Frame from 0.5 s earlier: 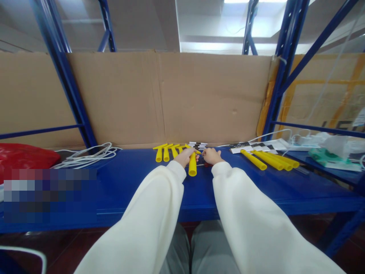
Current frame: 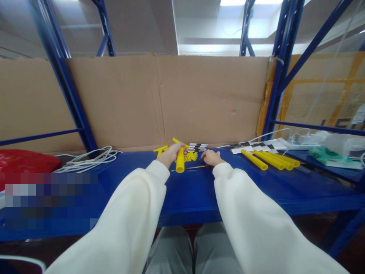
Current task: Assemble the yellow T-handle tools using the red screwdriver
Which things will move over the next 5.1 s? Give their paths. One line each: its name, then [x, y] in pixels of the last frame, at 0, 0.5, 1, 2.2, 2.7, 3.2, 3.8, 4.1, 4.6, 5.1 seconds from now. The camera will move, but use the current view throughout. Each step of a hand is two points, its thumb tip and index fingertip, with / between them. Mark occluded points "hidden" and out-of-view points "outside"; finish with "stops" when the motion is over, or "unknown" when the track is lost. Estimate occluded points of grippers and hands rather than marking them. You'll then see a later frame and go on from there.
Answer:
yellow T-handle tool: [180, 157] [162, 157] [163, 168] [160, 175] stops
red-handled screwdriver: [202, 167] [202, 167] [202, 167] [202, 167] [203, 166] [202, 160] [200, 160] [200, 160] [200, 160] [201, 157]
left hand: [186, 146]/[188, 145] [171, 148]/[171, 141] [174, 155]/[167, 147] [165, 158]/[164, 154] [171, 162]/[166, 155] [172, 167]/[168, 156] stops
right hand: [206, 159]/[199, 160] [205, 159]/[198, 160] [204, 158]/[197, 158] [202, 162]/[207, 168] [205, 169]/[206, 167] [203, 163]/[205, 163] [202, 163]/[204, 163] [202, 163]/[205, 163] [202, 163]/[205, 163] [205, 159]/[206, 157]

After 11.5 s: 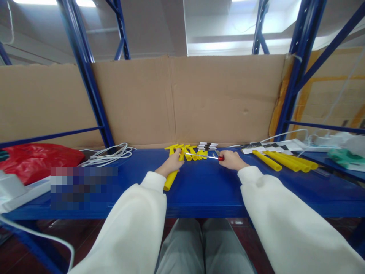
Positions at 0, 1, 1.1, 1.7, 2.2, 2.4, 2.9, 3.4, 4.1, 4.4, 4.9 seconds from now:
yellow T-handle tool: [173, 173] [173, 173] [173, 173] [173, 173] [176, 171] [176, 172] [178, 172] [175, 170] [175, 171] [176, 170] [202, 159]
left hand: [182, 161]/[183, 153] [183, 160]/[183, 153] [183, 160]/[183, 153] [183, 159]/[184, 153] [186, 159]/[188, 153] [187, 159]/[189, 153] [187, 159]/[190, 153] [185, 157]/[186, 150] [185, 158]/[186, 150] [186, 157]/[187, 151] [209, 149]/[209, 147]
right hand: [221, 161]/[220, 160] [223, 165]/[219, 166] [223, 166]/[219, 166] [215, 158]/[211, 158] [189, 150]/[188, 153] [189, 150]/[190, 153] [190, 151]/[191, 154] [216, 149]/[214, 152] [217, 157]/[214, 157] [217, 155]/[216, 155] [220, 150]/[217, 150]

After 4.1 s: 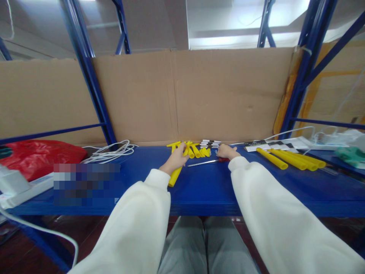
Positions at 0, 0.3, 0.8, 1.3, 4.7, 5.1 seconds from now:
yellow T-handle tool: [178, 168] [178, 167] [205, 157] hidden [186, 158] [186, 158]
left hand: [188, 155]/[189, 147] [188, 155]/[189, 148] [212, 147]/[212, 145] unknown
right hand: [220, 155]/[217, 155] [220, 153]/[218, 153] [223, 148]/[220, 147] [225, 144]/[221, 144] [220, 150]/[224, 153] [216, 145]/[213, 140]

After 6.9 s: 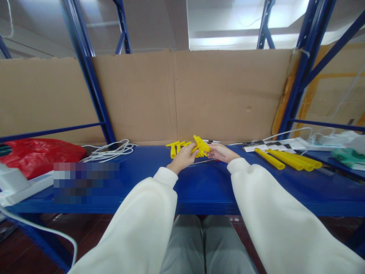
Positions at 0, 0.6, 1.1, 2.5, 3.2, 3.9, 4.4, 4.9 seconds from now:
yellow T-handle tool: [196, 148] [172, 158] [170, 160] [171, 160] [193, 150] [164, 148] [166, 148] [168, 148]
left hand: [197, 150]/[199, 148] [184, 150]/[188, 144] [184, 153]/[190, 145] [185, 153]/[190, 145] [192, 155]/[194, 143] [170, 150]/[170, 144] unknown
right hand: [204, 146]/[203, 147] [207, 147]/[208, 146] [204, 151]/[201, 150] [209, 146]/[206, 146] [204, 145]/[203, 141] [218, 136]/[217, 138] [215, 139]/[215, 141] [246, 144]/[248, 140]

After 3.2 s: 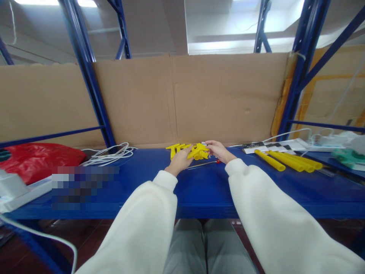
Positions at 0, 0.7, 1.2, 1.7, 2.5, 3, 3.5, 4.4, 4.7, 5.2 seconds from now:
yellow T-handle tool: [193, 152] [164, 151] [166, 151] [169, 150] [167, 151] stops
yellow T-handle tool: [269, 160] [269, 160] [269, 160] [269, 160] [261, 154] [226, 131] [199, 144] [197, 150] [195, 150] [177, 145]
black and white packaging card: [254, 148] [254, 148] [254, 148] [253, 148] [252, 147] [220, 121] [197, 136] [192, 139] [191, 141] [191, 143]
left hand: [192, 157]/[193, 146] [170, 152]/[170, 146] unknown
right hand: [204, 147]/[203, 143] [218, 138]/[217, 141] [215, 141]/[215, 143] [246, 146]/[247, 141] [258, 156]/[260, 151] [226, 136]/[223, 127] [200, 149]/[195, 139] [199, 141]/[201, 146] stops

